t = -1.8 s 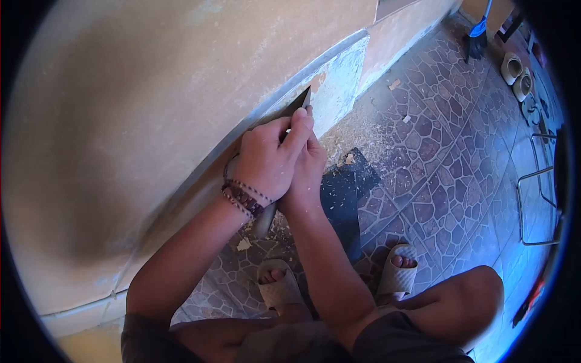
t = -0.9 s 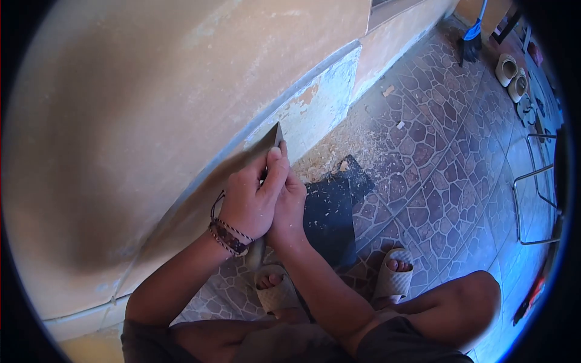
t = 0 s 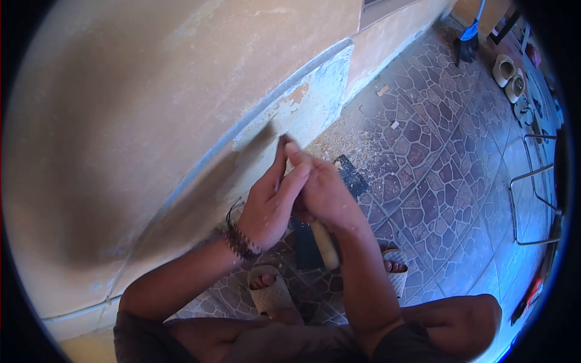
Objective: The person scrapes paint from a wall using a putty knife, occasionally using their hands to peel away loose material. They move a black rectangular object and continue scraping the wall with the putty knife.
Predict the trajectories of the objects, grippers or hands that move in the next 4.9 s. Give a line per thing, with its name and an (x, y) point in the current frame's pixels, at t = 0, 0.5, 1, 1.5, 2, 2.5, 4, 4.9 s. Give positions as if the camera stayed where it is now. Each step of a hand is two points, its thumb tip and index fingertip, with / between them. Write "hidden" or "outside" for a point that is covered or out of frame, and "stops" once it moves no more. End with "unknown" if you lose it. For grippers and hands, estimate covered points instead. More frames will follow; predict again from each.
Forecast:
metal putty knife with wooden handle: (320, 239) (326, 236) (313, 235) (321, 231) (330, 230) (289, 123) (291, 116) (300, 155)
left hand: (302, 165)/(296, 149) (285, 166)/(299, 165) (291, 153)/(297, 147) (297, 147)/(304, 165) (314, 158)/(302, 146) (299, 164)/(284, 142) (283, 178)/(276, 153) (278, 204)/(267, 184)
right hand: (287, 148)/(275, 167) (282, 147)/(277, 172) (285, 137)/(285, 133) (290, 130)/(280, 136) (297, 137)/(288, 159) (290, 138)/(296, 119) (288, 128)/(289, 122) (313, 141)/(299, 134)

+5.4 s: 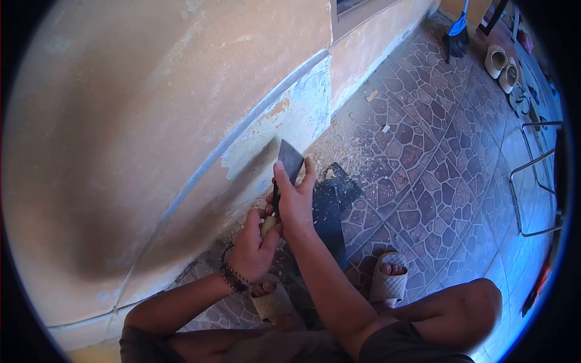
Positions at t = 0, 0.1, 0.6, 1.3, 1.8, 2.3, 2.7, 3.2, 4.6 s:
metal putty knife with wooden handle: (287, 165) (284, 165) (262, 186) (267, 184) (267, 138) (271, 133) (269, 175) (309, 165) (298, 119)
left hand: (276, 227)/(268, 217) (272, 229)/(263, 216) (262, 227)/(250, 205) (272, 200)/(260, 184) (261, 230)/(251, 213) (265, 224)/(253, 206) (272, 191)/(257, 173) (297, 212)/(279, 207) (294, 130)/(311, 121)
right hand: (280, 164)/(305, 162) (276, 165)/(298, 160) (271, 145)/(275, 138) (289, 124)/(289, 123) (265, 150)/(269, 144) (268, 142)/(272, 134) (291, 105)/(292, 104) (315, 149)/(308, 157) (302, 123)/(327, 116)

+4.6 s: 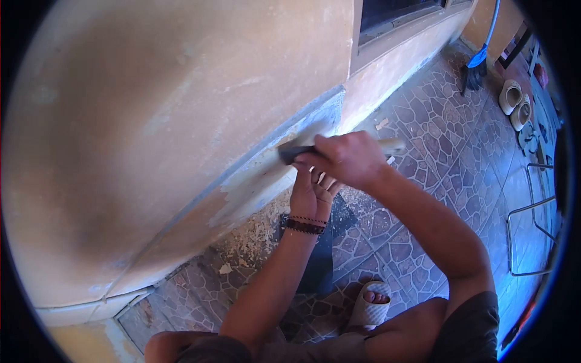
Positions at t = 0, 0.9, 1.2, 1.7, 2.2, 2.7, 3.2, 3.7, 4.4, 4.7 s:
metal putty knife with wooden handle: (302, 153) (296, 160) (310, 145) (309, 141) (338, 175) (326, 176) (315, 201) (318, 172) (349, 197) (335, 184)
left hand: (297, 161)/(316, 151) (292, 163)/(309, 155) (300, 151)/(318, 144) (299, 154)/(314, 143) (318, 183)/(326, 183) (271, 47)/outside (211, 116)/(186, 3) (248, 229)/(251, 192) (264, 237)/(272, 212) (261, 218)/(268, 183)
right hand: (306, 158)/(332, 153) (298, 169)/(325, 164) (310, 157)/(338, 154) (310, 151)/(331, 145) (334, 185)/(352, 180) (325, 191)/(349, 180) (318, 219)/(334, 198) (324, 194)/(335, 181) (358, 206)/(360, 200) (348, 193)/(352, 186)

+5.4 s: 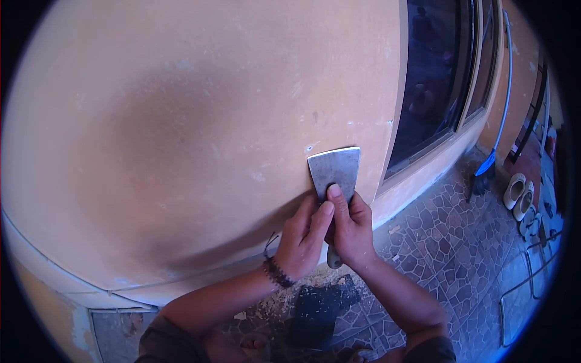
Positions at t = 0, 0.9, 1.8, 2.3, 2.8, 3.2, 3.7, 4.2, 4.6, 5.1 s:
metal putty knife with wooden handle: (334, 181) (340, 177) (367, 255) (372, 274) (378, 263) (387, 264) (385, 260) (377, 262) (357, 242) (355, 237)
left hand: (323, 205)/(330, 201) (326, 186)/(342, 201) (318, 286)/(315, 283) (311, 298)/(310, 292) (368, 212)/(387, 181) (329, 304)/(336, 283) (343, 314)/(339, 289) (306, 270)/(322, 249) (361, 264)/(354, 246) (364, 234)/(337, 234)
right hand: (335, 187)/(325, 199) (341, 187)/(329, 194) (362, 264)/(367, 265) (376, 283)/(381, 278) (390, 274)/(387, 268) (396, 274)/(393, 269) (391, 268)/(392, 266) (385, 268)/(384, 267) (364, 250)/(370, 250) (366, 245)/(368, 243)

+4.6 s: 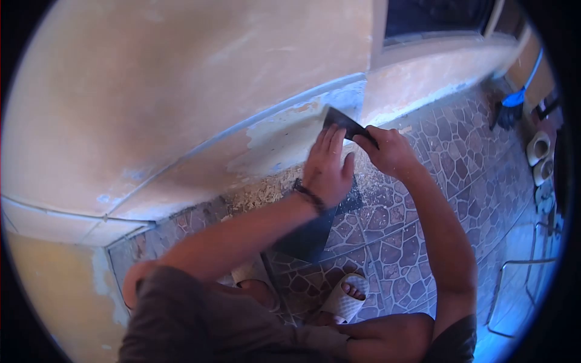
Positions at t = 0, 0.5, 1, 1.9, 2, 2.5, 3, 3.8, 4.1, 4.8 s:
metal putty knife with wooden handle: (350, 128) (345, 119) (345, 120) (347, 114) (351, 113) (319, 109) (311, 108) (311, 108) (312, 108) (309, 112)
left hand: (352, 157)/(343, 130) (354, 111)/(321, 113) (350, 111)/(320, 118) (359, 106)/(325, 110) (361, 106)/(328, 111) (349, 107)/(314, 113) (345, 108)/(309, 114) (344, 113)/(312, 112) (343, 112)/(309, 111) (338, 116)/(305, 117)
right hand: (359, 139)/(368, 141) (361, 132)/(365, 130) (382, 133)/(364, 128) (393, 128)/(376, 123) (393, 126)/(378, 121) (382, 125)/(366, 122) (379, 124)/(364, 120) (379, 131)/(365, 131) (377, 126)/(365, 127) (376, 131)/(363, 130)

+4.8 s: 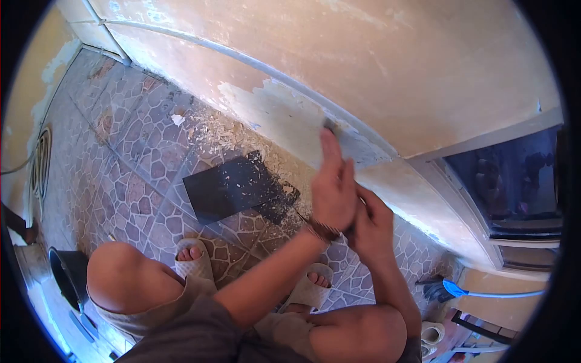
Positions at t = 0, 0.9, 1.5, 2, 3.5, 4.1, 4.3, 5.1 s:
metal putty knife with wooden handle: (330, 127) (342, 139) (332, 134) (346, 142) (274, 92) (259, 83) (233, 94) (266, 83)
right hand: (355, 201)/(347, 188) (366, 207)/(358, 190) (363, 194)/(357, 181) (376, 205)/(369, 194) (305, 161)/(298, 148) (288, 151)/(283, 141) (244, 121)/(243, 116) (310, 159)/(298, 149)

